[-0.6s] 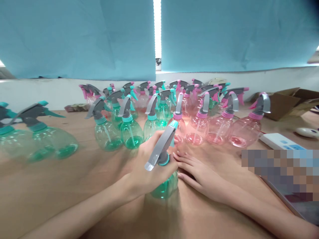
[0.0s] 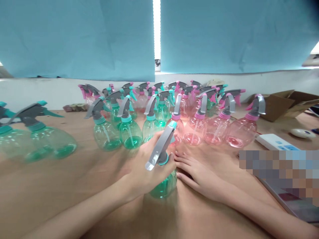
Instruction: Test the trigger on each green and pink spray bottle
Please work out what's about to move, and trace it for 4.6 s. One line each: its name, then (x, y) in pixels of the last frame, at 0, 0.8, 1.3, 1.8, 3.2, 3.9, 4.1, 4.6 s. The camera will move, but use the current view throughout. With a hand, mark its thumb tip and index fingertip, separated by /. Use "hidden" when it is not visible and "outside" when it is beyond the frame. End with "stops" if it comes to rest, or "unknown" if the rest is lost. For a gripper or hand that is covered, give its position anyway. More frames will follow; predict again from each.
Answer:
green spray bottle with grey trigger head: (162, 171) (125, 179) (76, 162) (88, 143) (79, 141) (79, 134) stops
green spray bottle with grey trigger head: (105, 129) (105, 129) (105, 129) (105, 129) (100, 139) (128, 191) (141, 186) (152, 163)
left hand: (169, 154)/(173, 142) (127, 162)/(122, 143) (68, 143)/(63, 134) (79, 126)/(74, 118) (65, 157)/(52, 140) (133, 167)/(137, 149) (147, 161)/(153, 147) (156, 145)/(164, 134)
right hand: (175, 177)/(168, 165) (174, 175)/(168, 165) (123, 162)/(121, 155) (95, 141)/(105, 125) (89, 144)/(102, 136) (123, 208)/(132, 177) (155, 211)/(152, 170) (172, 175)/(170, 158)

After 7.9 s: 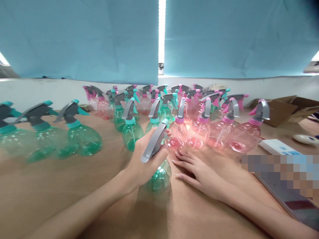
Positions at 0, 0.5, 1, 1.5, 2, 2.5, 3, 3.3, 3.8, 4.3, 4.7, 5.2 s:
left hand: (165, 146)/(168, 140) (164, 151)/(159, 153) (166, 149)/(162, 152) (170, 149)/(162, 150) (172, 152)/(164, 149) (171, 152)/(165, 150) (169, 153)/(170, 146) (166, 154)/(169, 146) (166, 155)/(168, 151) (169, 152)/(172, 134) (169, 151)/(174, 131) (170, 151)/(174, 132)

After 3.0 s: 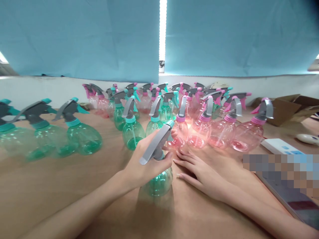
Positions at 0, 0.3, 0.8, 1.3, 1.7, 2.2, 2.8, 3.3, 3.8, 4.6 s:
left hand: (169, 153)/(171, 145) (167, 154)/(170, 145) (167, 154)/(169, 150) (170, 151)/(173, 133) (170, 150)/(175, 130) (171, 150)/(175, 131) (172, 151)/(175, 131) (169, 153)/(169, 148) (167, 153)/(167, 150) (169, 151)/(171, 141)

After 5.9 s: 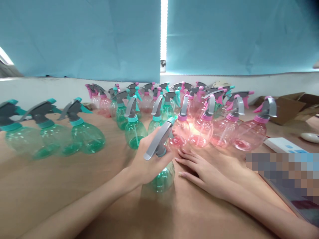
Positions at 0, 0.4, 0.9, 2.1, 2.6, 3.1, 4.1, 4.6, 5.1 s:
green spray bottle with grey trigger head: (160, 165) (159, 166) (159, 165) (159, 166) (113, 171) (102, 147) (111, 131) stops
left hand: (171, 150)/(172, 141) (168, 151)/(167, 148) (169, 149)/(168, 146) (168, 149)/(173, 134) (126, 149)/(124, 132) (75, 160)/(74, 147) (90, 176)/(96, 169) (112, 162)/(116, 158) (118, 157)/(121, 154)
right hand: (181, 175)/(175, 160) (180, 175)/(175, 160) (181, 174)/(175, 160) (179, 177)/(174, 166) (102, 197)/(115, 163) (91, 159)/(104, 141) (106, 145)/(115, 130) (127, 136)/(140, 118) (127, 135)/(138, 122)

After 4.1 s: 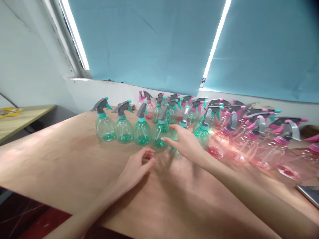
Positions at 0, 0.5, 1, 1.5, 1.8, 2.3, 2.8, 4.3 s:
green spray bottle with grey trigger head: (181, 131) (181, 131) (181, 134) (193, 162) (209, 174) (216, 170) (221, 167) (223, 165)
left hand: (153, 158)/(154, 155) (171, 152)/(171, 149) (176, 148)/(174, 147) (205, 150)/(190, 132) (224, 157)/(213, 142) (224, 153)/(228, 145) (226, 152)/(226, 150) (231, 153)/(231, 147)
right hand: (165, 137)/(169, 127) (180, 134)/(188, 122) (178, 133)/(184, 125) (192, 167)/(194, 154) (207, 185)/(209, 170) (226, 188)/(220, 173) (225, 189)/(215, 166) (225, 188)/(216, 167)

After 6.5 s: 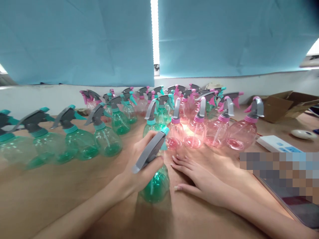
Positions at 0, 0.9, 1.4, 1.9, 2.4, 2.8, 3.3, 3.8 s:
left hand: (161, 155)/(162, 150) (162, 154)/(165, 145) (163, 154)/(165, 144) (162, 154)/(164, 145) (160, 155)/(160, 149) (164, 153)/(164, 143) (164, 153)/(166, 140) (162, 153)/(161, 151)

